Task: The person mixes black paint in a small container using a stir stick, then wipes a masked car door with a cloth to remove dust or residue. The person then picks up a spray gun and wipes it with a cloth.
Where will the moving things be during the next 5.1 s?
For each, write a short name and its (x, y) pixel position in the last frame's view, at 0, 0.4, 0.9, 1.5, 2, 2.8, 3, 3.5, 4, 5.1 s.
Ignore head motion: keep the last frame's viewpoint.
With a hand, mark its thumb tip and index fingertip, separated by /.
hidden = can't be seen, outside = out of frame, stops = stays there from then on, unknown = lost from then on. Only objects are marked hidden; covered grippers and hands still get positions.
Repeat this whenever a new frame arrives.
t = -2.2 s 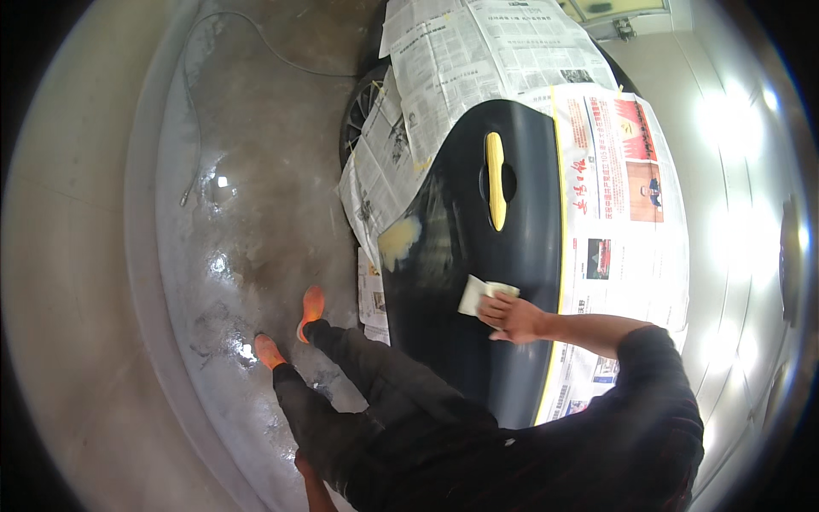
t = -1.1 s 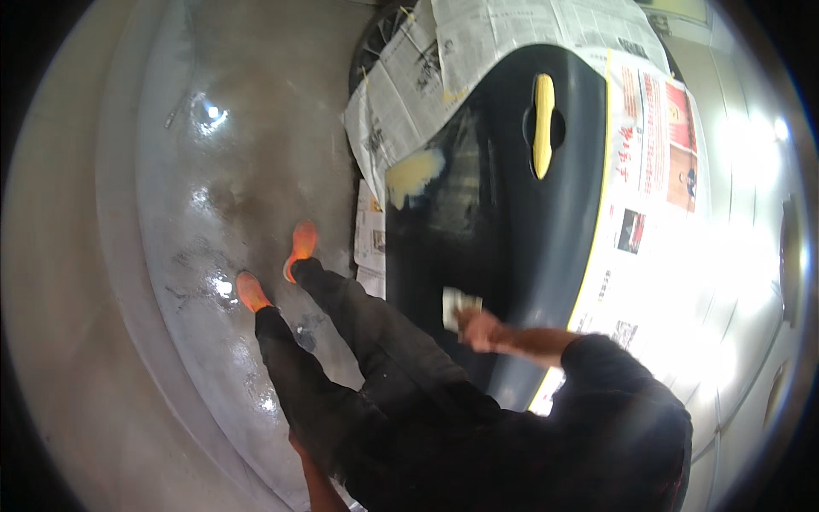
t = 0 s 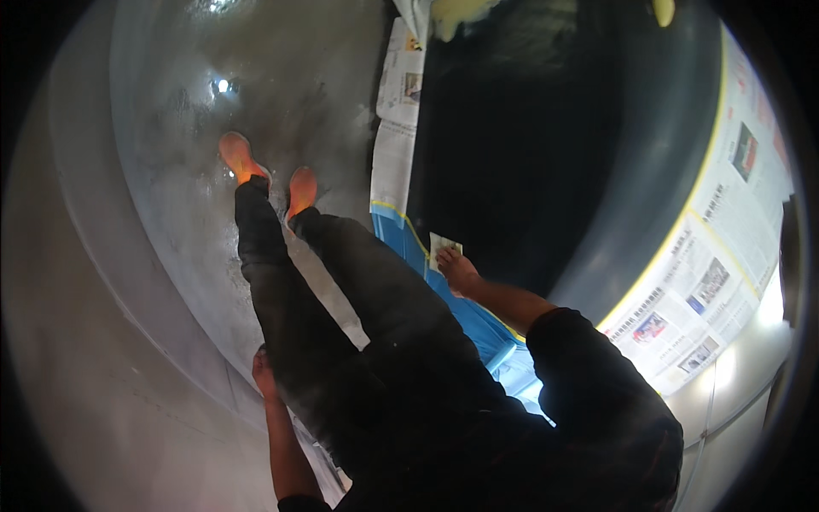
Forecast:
pale yellow tack cloth: (444, 251) (452, 140) (427, 163) (433, 189) (428, 217) (441, 122) (450, 38) (471, 1) (497, 22) (529, 218)
left hand: (262, 350)/(270, 345) (292, 371)/(299, 365) (284, 370)/(289, 364) (289, 359)/(295, 353) (294, 358)/(300, 352) (296, 353)/(303, 348) (298, 354)/(304, 350) (286, 350)/(292, 346) (283, 340)/(288, 339) (257, 348)/(262, 342)
right hand: (454, 281)/(445, 263) (450, 181)/(442, 158) (427, 196)/(422, 179) (436, 218)/(430, 204) (430, 237)/(423, 224) (452, 144)/(443, 128) (446, 68)/(438, 51) (475, 41)/(473, 21) (503, 58)/(488, 39) (531, 253)/(523, 225)

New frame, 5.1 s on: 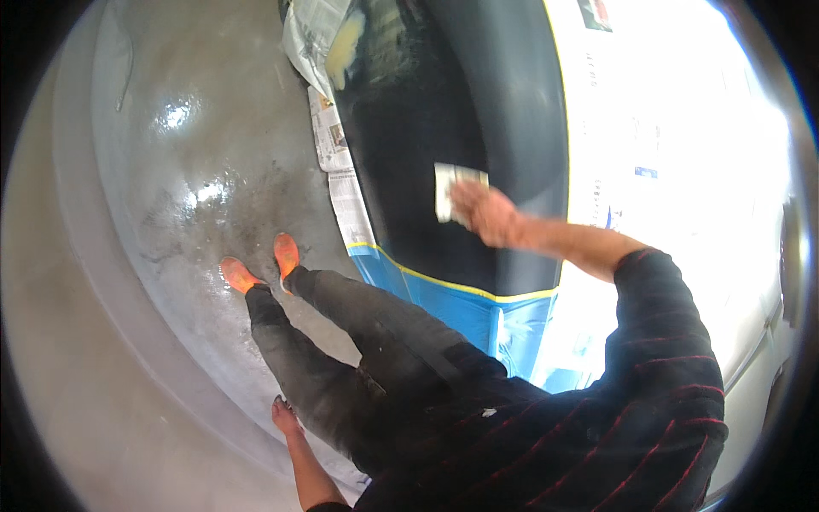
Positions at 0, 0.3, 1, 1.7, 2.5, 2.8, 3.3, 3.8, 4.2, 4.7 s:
pale yellow tack cloth: (458, 191) (469, 200) (479, 214) (473, 139) (432, 357) (449, 354) (474, 358) (496, 216) (463, 181) (498, 244)
left hand: (278, 396)/(282, 391) (253, 388)/(258, 387) (293, 417)/(297, 414) (298, 400)/(300, 392) (465, 242)/(445, 203) (494, 239)/(475, 203) (496, 261)/(478, 229) (430, 306)/(424, 290) (287, 357)/(290, 366) (287, 403)/(303, 395)
right hand: (475, 220)/(457, 200) (479, 231)/(469, 207) (482, 249)/(470, 226) (474, 179)/(458, 159) (439, 351)/(434, 350) (457, 348)/(451, 348) (480, 353)/(478, 353) (501, 244)/(490, 232) (470, 221)/(459, 199) (502, 274)/(487, 253)

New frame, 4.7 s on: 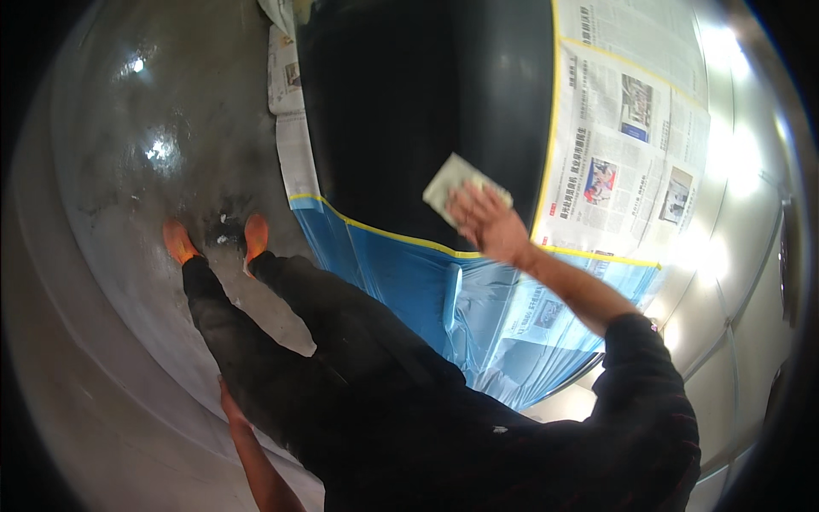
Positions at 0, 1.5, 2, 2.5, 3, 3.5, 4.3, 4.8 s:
pale yellow tack cloth: (463, 191) outside outside hidden outside outside hidden hidden
left hand: (220, 375)/(237, 365) (72, 174)/(69, 169) outside unknown
right hand: (465, 225)/(450, 200) outside outside/(515, 22) (527, 48)/(516, 72) (514, 215)/(504, 237) (507, 245)/(502, 253) (529, 8)/(525, 13) outside

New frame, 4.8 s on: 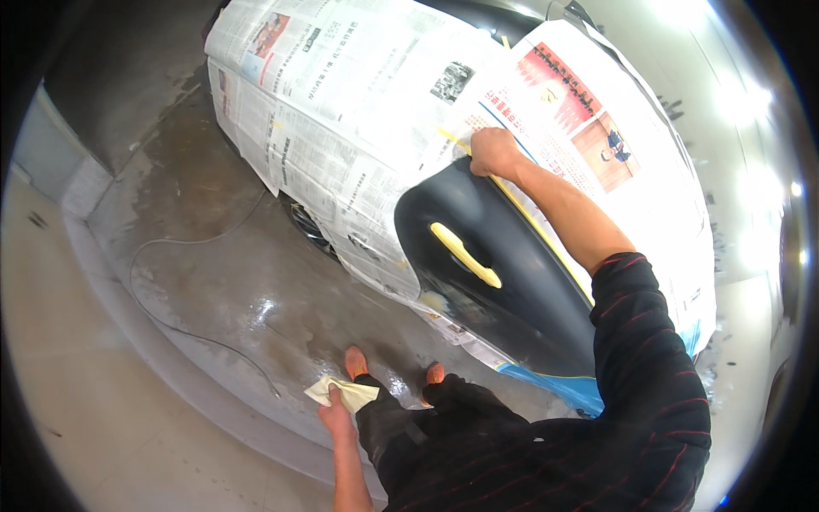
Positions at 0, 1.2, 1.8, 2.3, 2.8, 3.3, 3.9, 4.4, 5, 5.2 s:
pale yellow tack cloth: (342, 393) (439, 177) (372, 380) (555, 425) (580, 447) (597, 477) (623, 473) (641, 465) (652, 450) (657, 438)
left hand: (332, 384)/(335, 384) (356, 391)/(358, 390) (390, 406)/(388, 404) (552, 415)/(542, 416) (586, 435)/(579, 433) (599, 472)/(594, 471) (624, 468)/(624, 466) (642, 466)/(645, 466) (656, 449)/(657, 448) (659, 433)/(658, 432)
right hand: (484, 164)/(487, 157) (428, 205)/(432, 176) (396, 380)/(388, 379) (572, 429)/(561, 421) (584, 459)/(579, 451) (603, 481)/(601, 476) (624, 477)/(621, 477) (638, 474)/(637, 466) (649, 450)/(648, 447) (657, 441)/(656, 439)

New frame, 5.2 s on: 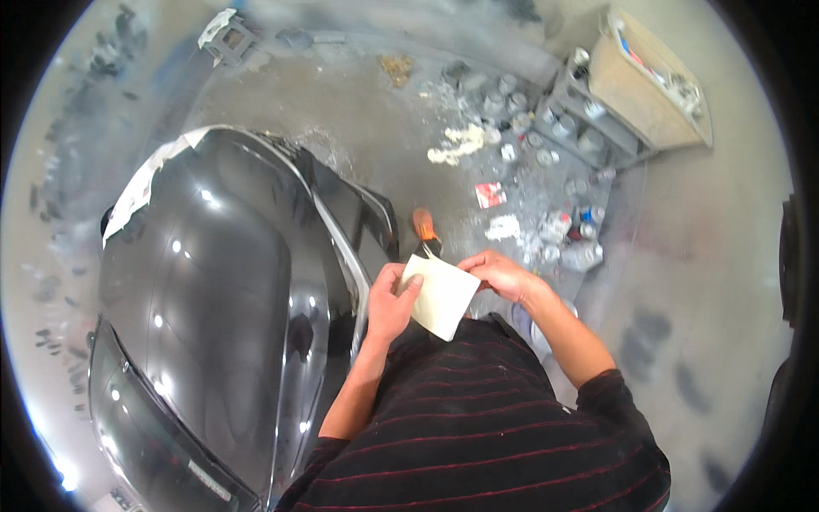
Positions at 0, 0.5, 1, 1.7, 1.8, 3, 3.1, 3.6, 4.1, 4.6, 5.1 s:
pale yellow tack cloth: (439, 294) (373, 99) (282, 52) (210, 126) (210, 129) (178, 156) (174, 159) (151, 181) (151, 207) (132, 218) (145, 194)
left hand: (417, 279)/(415, 274) (352, 93)/(361, 92) (271, 59)/(269, 64) (248, 121)/(252, 126) (249, 123)/(254, 128) (232, 90)/(237, 90) (226, 90)/(231, 90) (207, 108)/(212, 109) (199, 107)/(204, 108) (192, 97)/(197, 94) (197, 83)/(200, 81)
right hand: (466, 275)/(449, 276) (382, 72)/(374, 81) (284, 38)/(284, 53) (212, 124)/(209, 128) (210, 128)/(209, 132) (181, 153)/(176, 160) (177, 156)/(172, 163) (152, 176)/(152, 186) (149, 203)/(153, 210) (130, 212)/(134, 223) (145, 186)/(142, 196)

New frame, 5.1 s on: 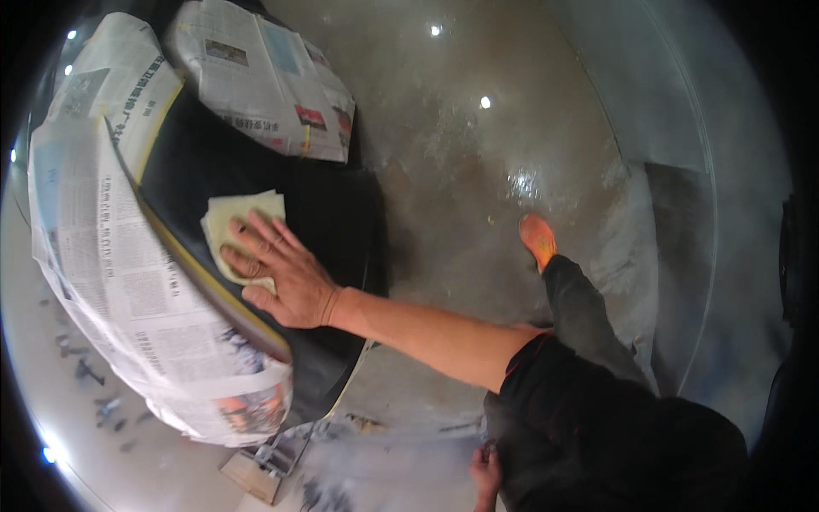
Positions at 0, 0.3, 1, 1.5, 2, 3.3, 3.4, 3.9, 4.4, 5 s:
pale yellow tack cloth: (244, 236) (316, 187) (332, 258) (361, 232) (365, 263) (358, 297) (344, 325) (334, 358) (336, 348) (318, 381)
left hand: (494, 445)/(493, 444) (477, 401)/(476, 399) (439, 374)/(437, 372) (439, 368)/(437, 364) (441, 371)/(439, 367) (450, 364)/(448, 362) (451, 364)/(449, 362) (449, 364)/(445, 362) (449, 362)/(444, 360) (439, 355)/(435, 355)
right hand: (241, 289)/(217, 248) (312, 216)/(309, 177) (335, 285)/(323, 253) (359, 241)/(351, 227) (358, 288)/(356, 259) (371, 308)/(351, 315) (367, 325)/(346, 339) (361, 356)/(340, 372) (360, 351)/(336, 353) (345, 370)/(324, 389)

